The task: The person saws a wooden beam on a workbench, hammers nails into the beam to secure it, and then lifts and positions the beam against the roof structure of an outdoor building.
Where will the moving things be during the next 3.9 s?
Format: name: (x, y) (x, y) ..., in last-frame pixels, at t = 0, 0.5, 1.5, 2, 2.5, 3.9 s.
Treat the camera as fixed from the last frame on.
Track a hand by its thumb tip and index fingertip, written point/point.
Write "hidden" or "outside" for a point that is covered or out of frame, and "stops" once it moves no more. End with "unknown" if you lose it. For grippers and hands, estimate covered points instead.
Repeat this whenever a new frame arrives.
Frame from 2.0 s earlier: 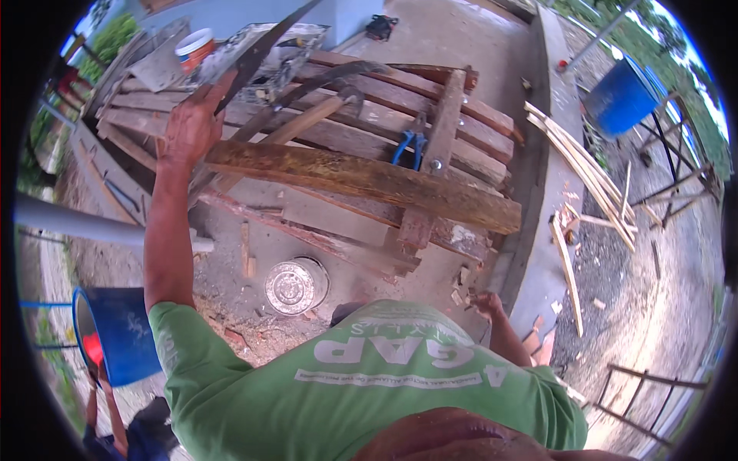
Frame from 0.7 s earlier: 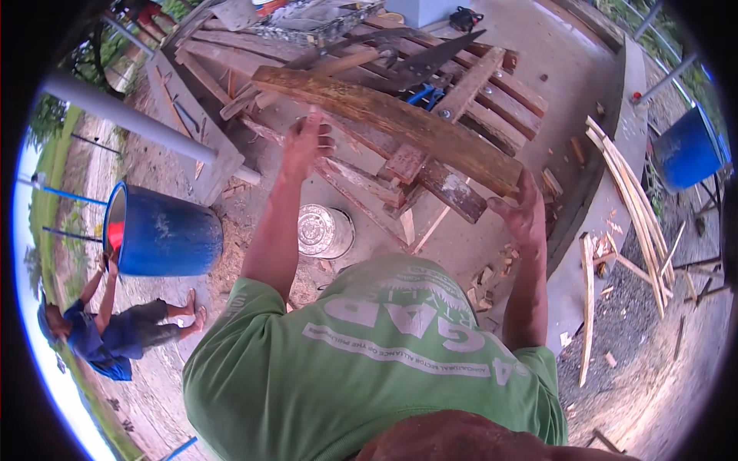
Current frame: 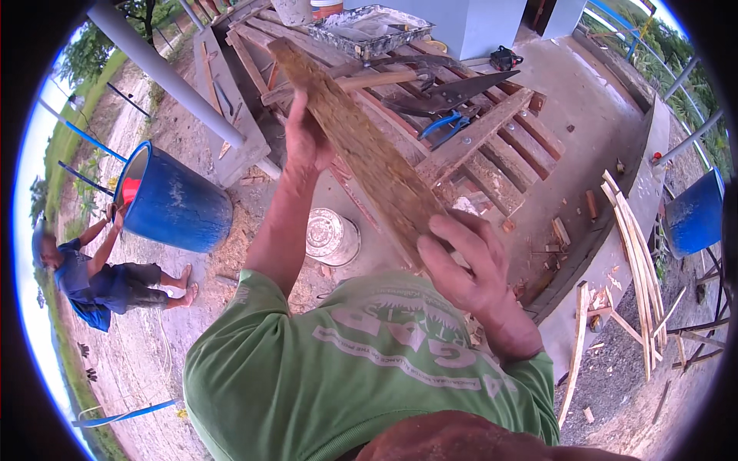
brown wooden beam: (360, 144) (367, 136) (370, 92) (384, 107) (394, 98) (402, 105)
left hand: (297, 90)/(335, 81) (341, 84)/(349, 87) (319, 72)/(364, 59) (335, 69)/(375, 58) (335, 85)/(368, 78) (364, 94)/(386, 95)
right hand: (429, 249)/(424, 237) (379, 225)/(414, 156) (349, 172)/(403, 67) (378, 184)/(419, 103) (400, 175)/(448, 118) (424, 182)/(465, 154)

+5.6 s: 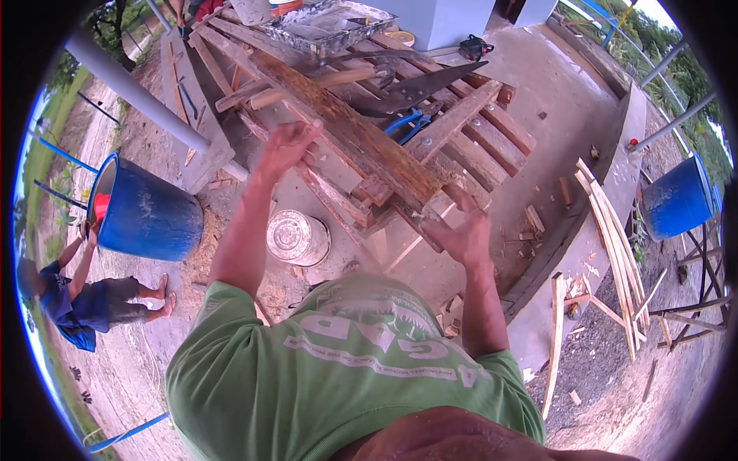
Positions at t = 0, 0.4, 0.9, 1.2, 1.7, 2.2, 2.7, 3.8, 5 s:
brown wooden beam: (346, 127) (349, 131) (349, 128) (346, 128) (318, 101) stops
claw hammer with wooden handle: (344, 77) (350, 72) (380, 59) (375, 7) (186, 35) (199, 163) (220, 173) (231, 183) (230, 190)
left hand: (327, 124)/(321, 139) (359, 72)/(353, 66) (381, 68)/(378, 58) (381, 11)/(373, 5) (157, 16)/outside (185, 149)/(200, 150) (199, 158)/(213, 156) (215, 162)/(228, 163) (215, 169)/(224, 171)
right hand: (431, 219)/(452, 187) (411, 205)/(431, 164) (413, 209)/(429, 167) (419, 203)/(429, 161) (393, 91)/(392, 77) (340, 38)/(330, 41) (335, 35)/(336, 37) stops

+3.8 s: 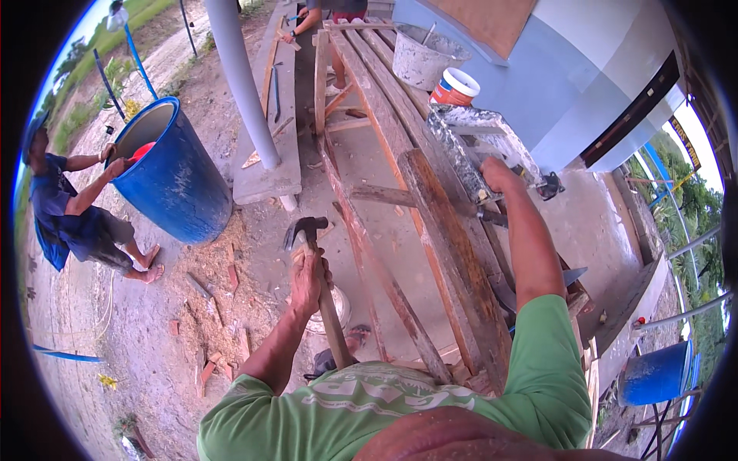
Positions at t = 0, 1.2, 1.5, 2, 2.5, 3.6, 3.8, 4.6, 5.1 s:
claw hammer with wooden handle: (319, 282) (311, 281) (304, 286) (306, 291) (302, 288) (314, 285) (312, 287) (307, 288) (419, 282)
left hand: (312, 249)/(323, 253) (303, 249)/(310, 254) (294, 253)/(301, 257) (295, 258)/(302, 262) (293, 251)/(300, 253) (303, 250)/(310, 253) (301, 251)/(306, 254) (304, 261)/(308, 263) (446, 303)/(438, 280)
right hand: (487, 176)/(482, 175) (495, 179)/(488, 174) (498, 178)/(487, 170) (492, 167)/(487, 162) (490, 169)/(491, 168) (491, 183)/(492, 181) (489, 178)/(489, 176) (522, 153)/(520, 158) (522, 297)/(525, 281)

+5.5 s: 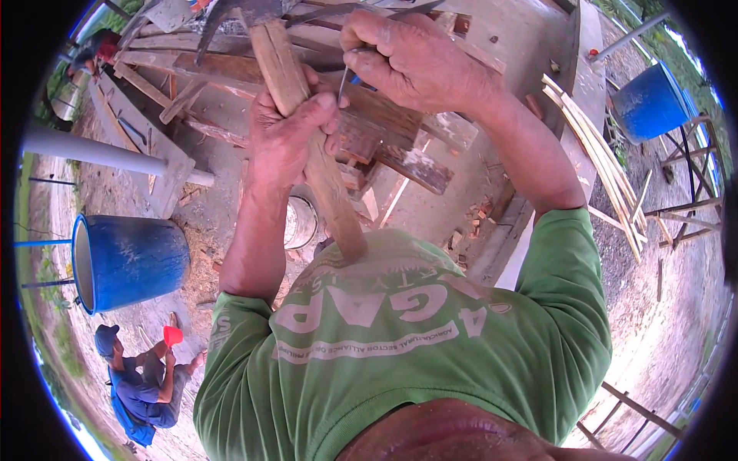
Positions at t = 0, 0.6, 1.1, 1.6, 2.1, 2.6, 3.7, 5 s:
brown wooden beam: (352, 101) (352, 101) (352, 101) (352, 101) (352, 101) (352, 101) (352, 101) (314, 70)
claw hammer with wooden handle: (294, 104) (350, 103) (277, 163) (265, 142) (281, 114) (242, 100) (295, 124) (169, 114)
steel nail: (343, 83) (387, 111) (409, 92) (381, 92) (383, 100) (383, 100) (391, 99) (430, 132)
left hand: (331, 95)/(316, 76) (387, 119)/(370, 101) (299, 168)/(293, 154) (272, 158)/(277, 145) (291, 123)/(292, 117) (266, 100)/(263, 103) (301, 131)/(301, 128) (185, 100)/(199, 98)
right hand: (346, 65)/(352, 48) (398, 116)/(388, 118) (408, 90)/(407, 92) (389, 89)/(386, 90) (388, 98)/(386, 98) (385, 103)/(384, 96) (391, 105)/(396, 106) (390, 130)/(408, 93)

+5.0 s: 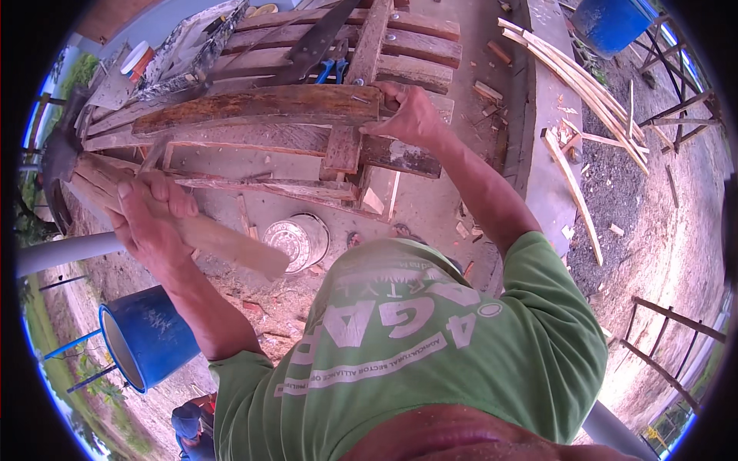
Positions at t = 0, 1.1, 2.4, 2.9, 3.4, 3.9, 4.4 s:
claw hammer with wooden handle: (144, 202) (231, 205) (241, 188) (251, 194) (242, 139) (253, 141) (189, 155)
steel nail: hidden hidden (429, 77) (371, 85) (373, 86) (369, 92) (378, 95)
left hand: (153, 183)/(166, 174) (241, 197)/(241, 197) (254, 186)/(250, 183) (271, 214)/(272, 197) (270, 162)/(265, 160) (256, 154)/(255, 152) (229, 155)/(226, 153)
right hand: (365, 131)/(370, 87) (368, 96)/(376, 130) (420, 79)/(414, 67) (372, 90)/(376, 88) (371, 92)/(375, 87) (373, 98)/(372, 91) (375, 128)/(393, 86)

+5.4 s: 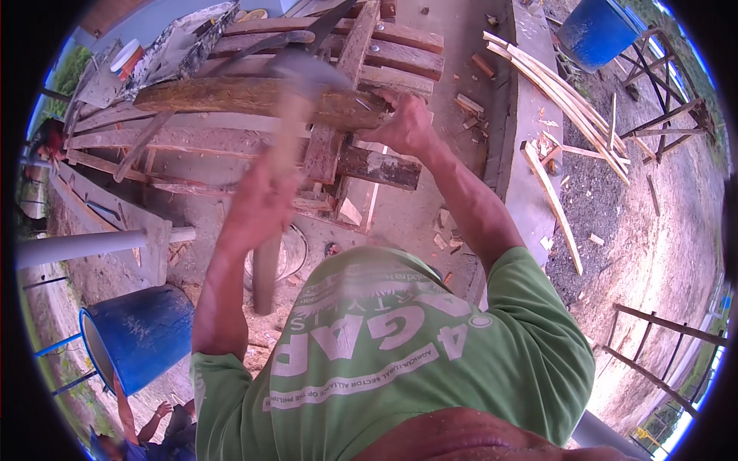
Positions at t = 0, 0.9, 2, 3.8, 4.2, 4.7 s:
brown wooden beam: (263, 97) (263, 103) (207, 96) stops
claw hammer with wooden handle: (285, 150) (290, 330) (406, 361) (442, 308) (434, 309) (428, 312)
left hand: (269, 155)/(266, 150) (301, 321)/(291, 328) (404, 352)/(408, 355) (439, 300)/(444, 304) (433, 302)/(436, 305) (427, 305)/(430, 309)
right hand: (366, 133)/(380, 92) (234, 108)/(227, 61) (243, 258)/(236, 248) (272, 224)/(274, 216) (270, 233)/(267, 225) (263, 235)/(263, 220)

